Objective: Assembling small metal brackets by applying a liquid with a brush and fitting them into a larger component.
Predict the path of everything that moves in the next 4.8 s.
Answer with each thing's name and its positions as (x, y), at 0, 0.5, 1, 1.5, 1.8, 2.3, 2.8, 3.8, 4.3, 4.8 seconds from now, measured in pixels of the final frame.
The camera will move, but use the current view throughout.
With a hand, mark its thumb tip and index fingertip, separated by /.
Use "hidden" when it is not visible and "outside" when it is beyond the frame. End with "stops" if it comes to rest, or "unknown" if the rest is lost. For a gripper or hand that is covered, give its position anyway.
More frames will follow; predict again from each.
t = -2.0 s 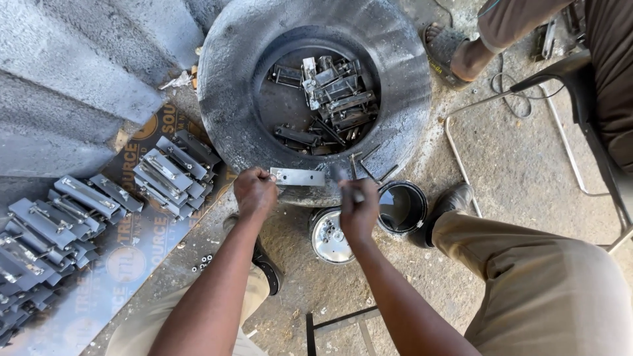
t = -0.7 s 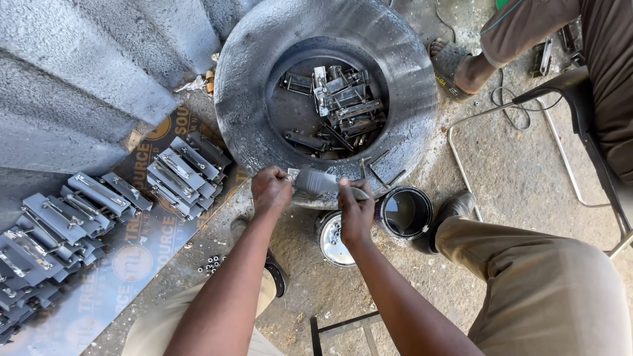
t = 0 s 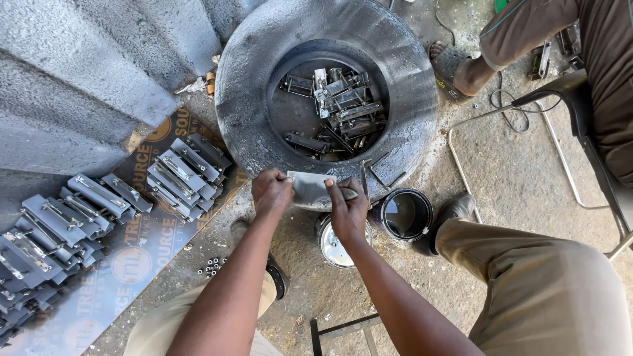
grey metal angle bracket: (302, 180) (313, 181) (309, 181) (320, 180) (319, 183) (313, 184) (321, 182) (310, 183) (321, 184) (319, 190)
paintbrush: (326, 189) (359, 182) (345, 196) (366, 187) (347, 170) (345, 184) (329, 205) (344, 183) (359, 174) (387, 183)
left hand: (287, 185)/(290, 185) (288, 185)/(291, 185) (290, 184)/(291, 185) (299, 183)/(301, 185) (295, 186)/(295, 187) (296, 187)/(296, 191) (295, 187)/(296, 193) (294, 191)/(291, 197) (298, 189)/(294, 197) (308, 193)/(316, 194)
right hand: (330, 180)/(334, 193) (368, 171)/(369, 181) (348, 195)/(349, 198) (376, 179)/(377, 189) (366, 162)/(362, 172) (355, 181)/(357, 191) (323, 211)/(333, 214) (357, 173)/(357, 185) (373, 171)/(377, 177) (403, 176)/(401, 188)

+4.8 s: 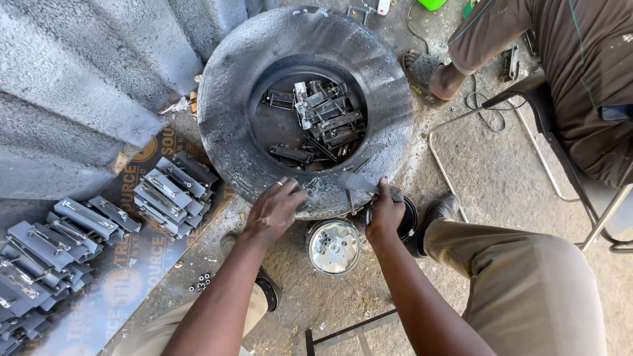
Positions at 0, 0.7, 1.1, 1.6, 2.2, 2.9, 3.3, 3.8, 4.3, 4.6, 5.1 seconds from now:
grey metal angle bracket: (302, 198) (300, 205) (294, 204) (299, 204) (288, 208) (294, 205) (296, 213) (301, 216) (304, 214) (305, 214) (299, 185)
paintbrush: (368, 187) (350, 189) (330, 192) (339, 190) (307, 202) (347, 192) (343, 207) (305, 239) (338, 202) (305, 236) (374, 236)
left hand: (291, 201)/(299, 203) (280, 206)/(278, 196) (271, 201)/(269, 189) (276, 204)/(273, 190) (270, 204)/(265, 188) (269, 210)/(272, 203) (269, 225)/(269, 224) (276, 235)/(272, 235) (279, 227)/(279, 224) (278, 227)/(276, 225) (281, 202)/(285, 203)
right hand: (383, 180)/(381, 191) (362, 179)/(364, 185) (335, 184)/(335, 189) (344, 187)/(344, 193) (315, 199)/(316, 203) (352, 189)/(355, 192) (352, 198)/(353, 205) (300, 244)/(305, 242) (340, 193)/(344, 201) (300, 245)/(306, 240) (391, 235)/(387, 241)

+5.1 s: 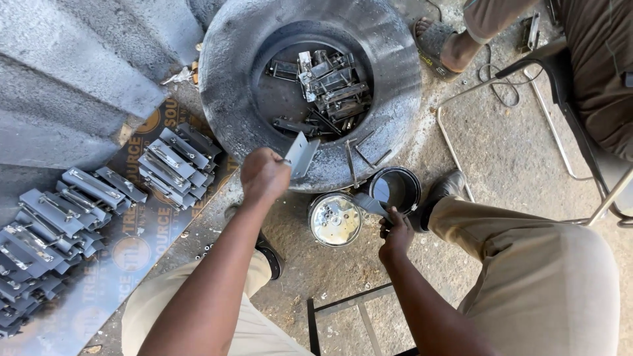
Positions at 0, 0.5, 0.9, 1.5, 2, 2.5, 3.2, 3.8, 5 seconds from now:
grey metal angle bracket: (301, 155) (325, 132) (327, 124) (331, 120) (343, 97) (324, 59) (333, 68) (363, 83) (343, 56)
paintbrush: (376, 208) (407, 190) stops
short metal U-bolt: (370, 151) (370, 151) (370, 151) (368, 149) (384, 118) (398, 67) (388, 73) (372, 87) (356, 66)
left hand: (282, 171)/(287, 173) (311, 161)/(309, 162) (313, 149)/(310, 149) (312, 147)/(312, 145) (318, 132)/(322, 130) (336, 120)/(349, 105) (338, 125)/(352, 114) (349, 132)/(358, 118) (343, 115)/(351, 99)
right hand: (393, 208)/(389, 214) (412, 196)/(412, 200) (407, 197)/(413, 210) (368, 168)/(374, 160) (397, 126)/(396, 119) (421, 72)/(416, 63) (416, 76)/(404, 64) (384, 98)/(378, 91) (343, 167)/(350, 169)

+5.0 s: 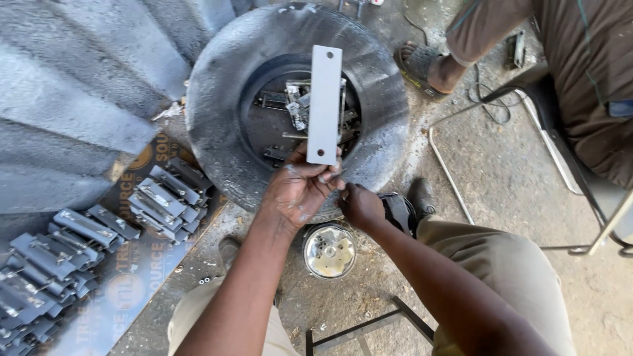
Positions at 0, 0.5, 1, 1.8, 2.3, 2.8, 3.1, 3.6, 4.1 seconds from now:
grey metal angle bracket: (324, 105) (308, 98) (328, 105) (341, 111) (349, 114) (355, 117) (358, 113) (374, 126) (372, 144)
short metal U-bolt: (339, 112) (322, 102) (299, 112) (317, 114) (324, 117) (330, 117) (340, 108) (372, 106) (377, 122)
long metal U-bolt: (344, 198) (350, 137) (367, 107) (371, 102) (359, 112) (362, 114) (371, 111) (375, 114) (372, 129)
left hand: (327, 161)/(335, 146) (317, 157)/(310, 143) (324, 159)/(319, 148) (334, 161)/(332, 153) (336, 160)/(334, 152) (337, 162)/(335, 155) (336, 157)/(333, 153) (320, 134)/(341, 129) (326, 140)/(337, 146)
right hand: (337, 199)/(344, 199) (356, 143)/(355, 139) (380, 108)/(372, 104) (382, 102)/(374, 97) (364, 120)/(361, 114) (358, 114)/(356, 112) (383, 111)/(369, 111) (379, 133)/(330, 120) (364, 154)/(356, 150)

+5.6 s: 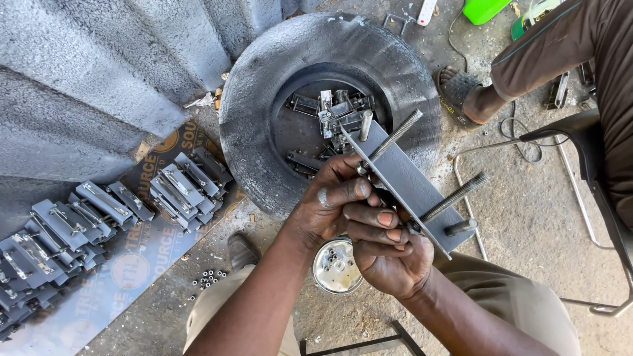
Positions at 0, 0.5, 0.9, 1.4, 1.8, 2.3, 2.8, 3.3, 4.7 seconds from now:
grey metal angle bracket: (404, 188) (396, 169) (377, 156) (354, 149) (348, 150) (349, 157) (342, 157) (337, 157) (307, 150)
paintbrush: hidden hidden hidden (416, 242) (415, 246) (400, 243) (405, 246) (400, 241) (404, 194)
short metal U-bolt: (415, 170) (401, 155) (387, 141) (361, 138) (354, 143) (356, 149) (350, 149) (344, 149) (305, 164)
long metal U-bolt: (409, 180) (401, 161) (383, 147) (362, 138) (356, 140) (358, 146) (352, 146) (346, 146) (310, 152)
left hand: (371, 187)/(383, 174) (365, 164)/(380, 165) (359, 155)/(370, 163) (337, 148)/(351, 152) (330, 145)/(342, 155) (333, 153)/(344, 161) (329, 153)/(337, 160) (326, 154)/(332, 163) (302, 145)/(295, 161)
right hand: (386, 214)/(370, 203) (385, 201)/(397, 229) (395, 186)/(380, 233) (409, 254)/(442, 259) (412, 263)/(421, 261) (404, 246)/(408, 243) (405, 246)/(410, 242) (402, 239)/(406, 237) (426, 209)/(429, 206)

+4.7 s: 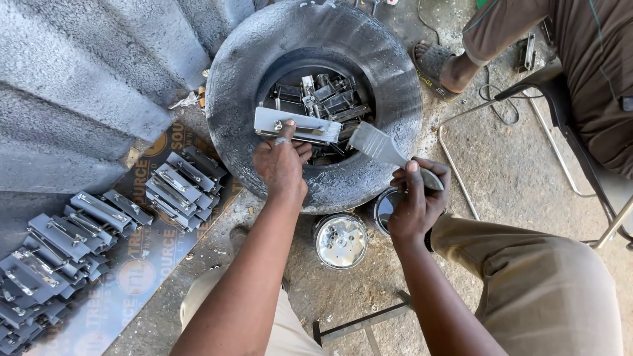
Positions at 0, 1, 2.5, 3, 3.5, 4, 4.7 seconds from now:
grey metal angle bracket: (297, 126) (300, 125) (309, 146) (310, 144) (316, 141) (318, 143) (313, 146)
paintbrush: (394, 156) (380, 156) (452, 184) (446, 188) (461, 186) (440, 195) (431, 196)
short metal U-bolt: (297, 139) (300, 138) (319, 155) (321, 152) (328, 150) (330, 153) (327, 156)
long metal U-bolt: (300, 128) (302, 126) (311, 146) (312, 144) (320, 142) (320, 145) (317, 146)
left hand: (292, 120)/(287, 139) (291, 120)/(291, 139) (290, 164)/(285, 131) (292, 164)/(287, 126) (303, 161)/(309, 118) (302, 162)/(305, 120) (299, 163)/(305, 124)
right hand: (415, 164)/(417, 161) (397, 158)/(401, 157) (459, 209)/(453, 193) (448, 216)/(444, 198) (470, 214)/(466, 199) (437, 226)/(435, 210) (440, 223)/(437, 207)

